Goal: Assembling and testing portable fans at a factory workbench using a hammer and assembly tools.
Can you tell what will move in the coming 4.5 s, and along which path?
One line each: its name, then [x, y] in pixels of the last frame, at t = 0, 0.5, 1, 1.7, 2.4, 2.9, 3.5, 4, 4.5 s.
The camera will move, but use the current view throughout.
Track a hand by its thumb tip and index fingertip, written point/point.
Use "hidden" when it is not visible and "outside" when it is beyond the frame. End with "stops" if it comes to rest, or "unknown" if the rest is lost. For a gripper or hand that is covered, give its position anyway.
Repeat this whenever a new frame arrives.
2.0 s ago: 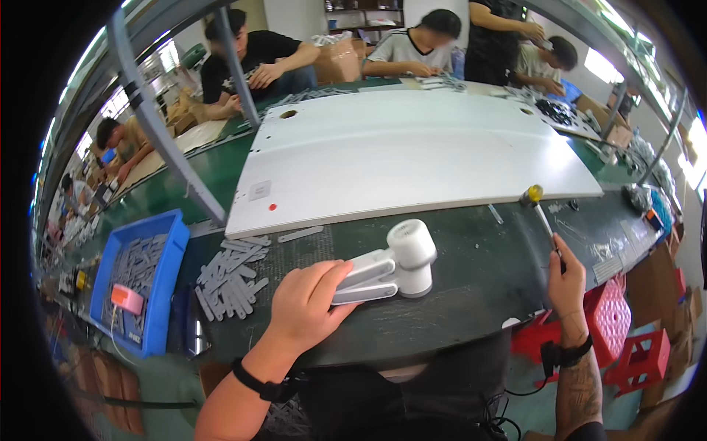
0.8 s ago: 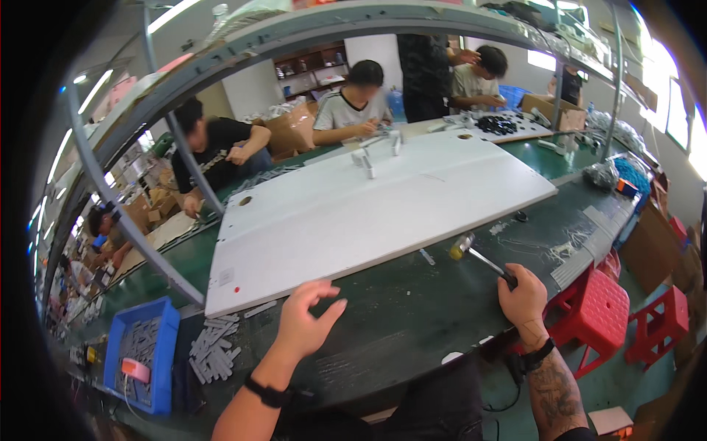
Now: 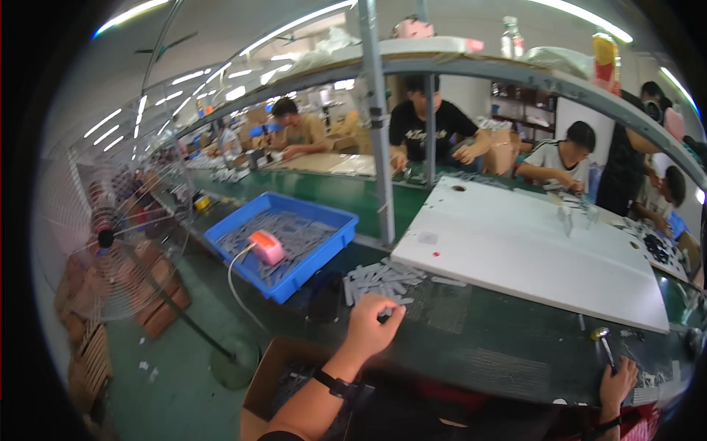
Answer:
yellow-headed mallet: [606, 349] [622, 346] [632, 346] [635, 350] [638, 352] [637, 356] [635, 361] [615, 353] [610, 348]
handful of grey plastic strips: hidden hidden [305, 396] [318, 390] [336, 398] [316, 395] [278, 372] [281, 372] [272, 358]
left hand: [402, 310]/[394, 311] [322, 399]/[311, 400] [319, 403]/[291, 397] [339, 395]/[312, 385] [351, 404]/[325, 393] [333, 405]/[311, 394] [291, 383]/[264, 376] [285, 377]/[260, 369] [273, 356]/[249, 349]
right hand: [612, 371]/[624, 359] [629, 363]/[634, 358] [635, 364]/[640, 365] [638, 367]/[639, 373] [643, 373]/[645, 372] unknown

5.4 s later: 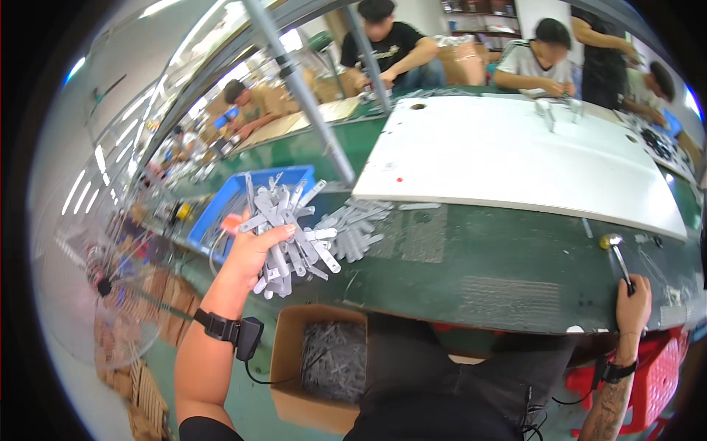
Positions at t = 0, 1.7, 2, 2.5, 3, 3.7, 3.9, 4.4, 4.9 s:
handful of grey plastic strips: [287, 234] [406, 222] [383, 217] [383, 217] [397, 224] [378, 226] stops
white handheld fan: hidden hidden hidden hidden [343, 79] [343, 79] [343, 79] [343, 79] [451, 224]
left hand: [291, 229]/[281, 203] [375, 249]/[363, 225] [375, 253]/[357, 236] [378, 231]/[360, 214] [399, 192]/[384, 179] [454, 269]/[454, 242] [447, 268]/[447, 251] [422, 260]/[423, 255] [450, 253]/[439, 218]

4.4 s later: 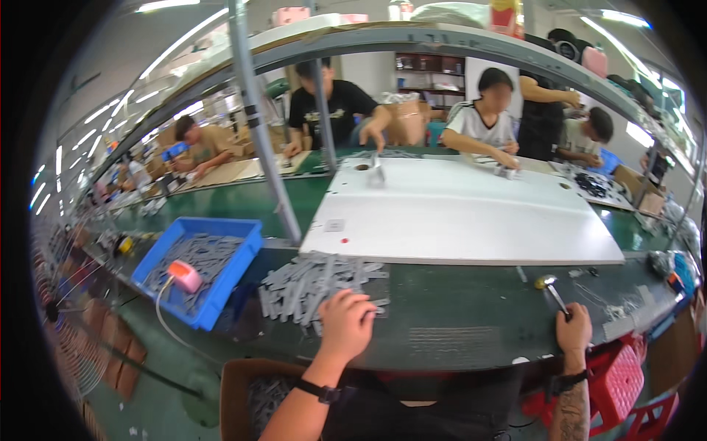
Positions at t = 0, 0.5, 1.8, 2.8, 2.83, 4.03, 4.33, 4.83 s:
yellow-headed mallet: [556, 297] [561, 300] [566, 302] [516, 314] [509, 314] [475, 320] [489, 298] [459, 327]
white handheld fan: [377, 173] [400, 283] [452, 318] stops
grey plastic cover strip: hidden hidden [372, 313] [442, 319] [439, 320] [428, 324] stops
left hand: [373, 314]/[374, 309] [400, 307]/[390, 275] [360, 317]/[367, 312] [437, 320]/[438, 312] [436, 321]/[437, 313] [440, 327]/[429, 311] [425, 337]/[416, 325] [425, 337]/[413, 327]
right hand: [565, 313]/[570, 312] [567, 315]/[573, 314] [570, 316]/[575, 315] [535, 344]/[534, 334] [531, 343]/[528, 333] [503, 348]/[500, 328] [515, 332]/[515, 305] [496, 352]/[487, 328]

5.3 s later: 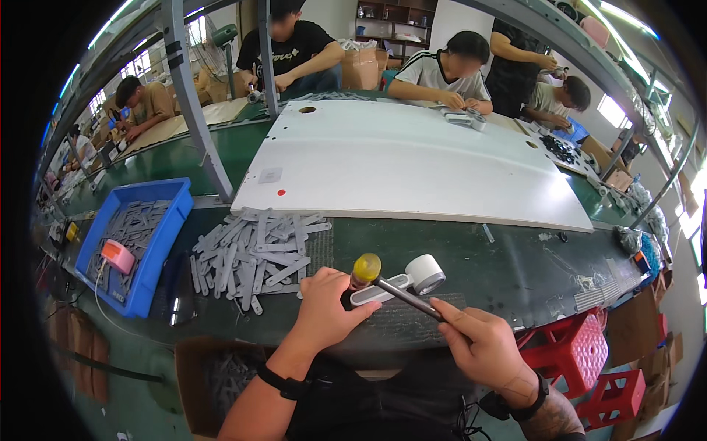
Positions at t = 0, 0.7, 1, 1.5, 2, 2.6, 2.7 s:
yellow-headed mallet: [400, 294] [528, 250] [523, 253] [512, 256] [518, 251] [520, 252] [524, 254]
white handheld fan: [399, 283] [398, 234] [440, 114] stops
left hand: [376, 308]/[359, 293] [387, 254]/[381, 250] [435, 205]/[409, 185] [340, 284]/[333, 287] [351, 269]/[342, 274] [324, 272]/[318, 264] [323, 272]/[316, 263]
right hand: [441, 331]/[434, 301] [539, 276]/[543, 264] [533, 277]/[537, 268] [528, 277]/[534, 274] [540, 267]/[546, 270] stops

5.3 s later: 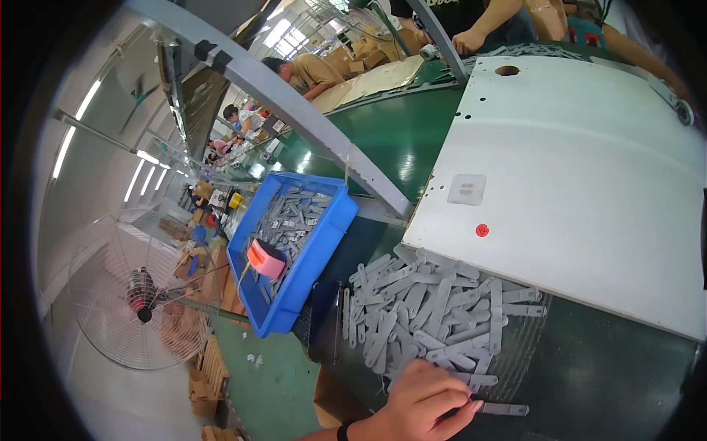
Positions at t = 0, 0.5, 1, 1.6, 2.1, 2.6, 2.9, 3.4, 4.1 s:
white handheld fan: hidden [549, 56] [549, 56] [549, 56] [549, 56] [560, 216] [618, 272] [564, 376] [564, 405]
left hand: [478, 399]/[462, 407] [487, 389]/[473, 394] [504, 379]/[487, 386] [513, 377]/[506, 377] [527, 373]/[529, 350] [581, 287]/[577, 251] [593, 383]/[602, 311] [524, 370]/[537, 383] [500, 382]/[509, 396]

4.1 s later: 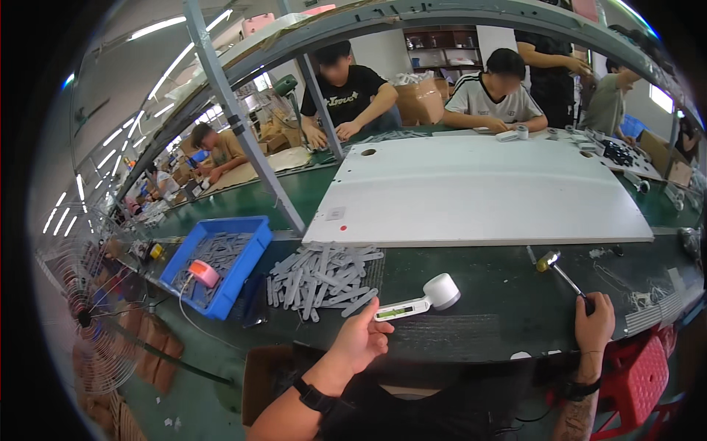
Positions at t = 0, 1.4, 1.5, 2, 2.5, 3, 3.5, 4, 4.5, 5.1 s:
yellow-headed mallet: [564, 278] [573, 282] [571, 279] [572, 279] [568, 285] [572, 279] [478, 292] [450, 299] [454, 282] [445, 295]
grey plastic cover strip: hidden [279, 276] [260, 285] hidden hidden hidden hidden hidden hidden hidden
left hand: [372, 299]/[385, 315] [286, 277]/[291, 280] [267, 291]/[270, 303] [289, 376]/[283, 367] [395, 293]/[395, 287] [410, 296]/[410, 290] [409, 297]/[410, 291] [411, 299]/[411, 291] [414, 299]/[408, 294] [410, 295]/[403, 287]
right hand: [584, 299]/[591, 301] [592, 303]/[598, 306] [592, 303]/[598, 305] [589, 300]/[595, 301] [584, 309]/[591, 305] [584, 308]/[590, 304] [503, 324]/[507, 325] [476, 332]/[474, 303] [475, 327]/[476, 302] [471, 330]/[472, 306]

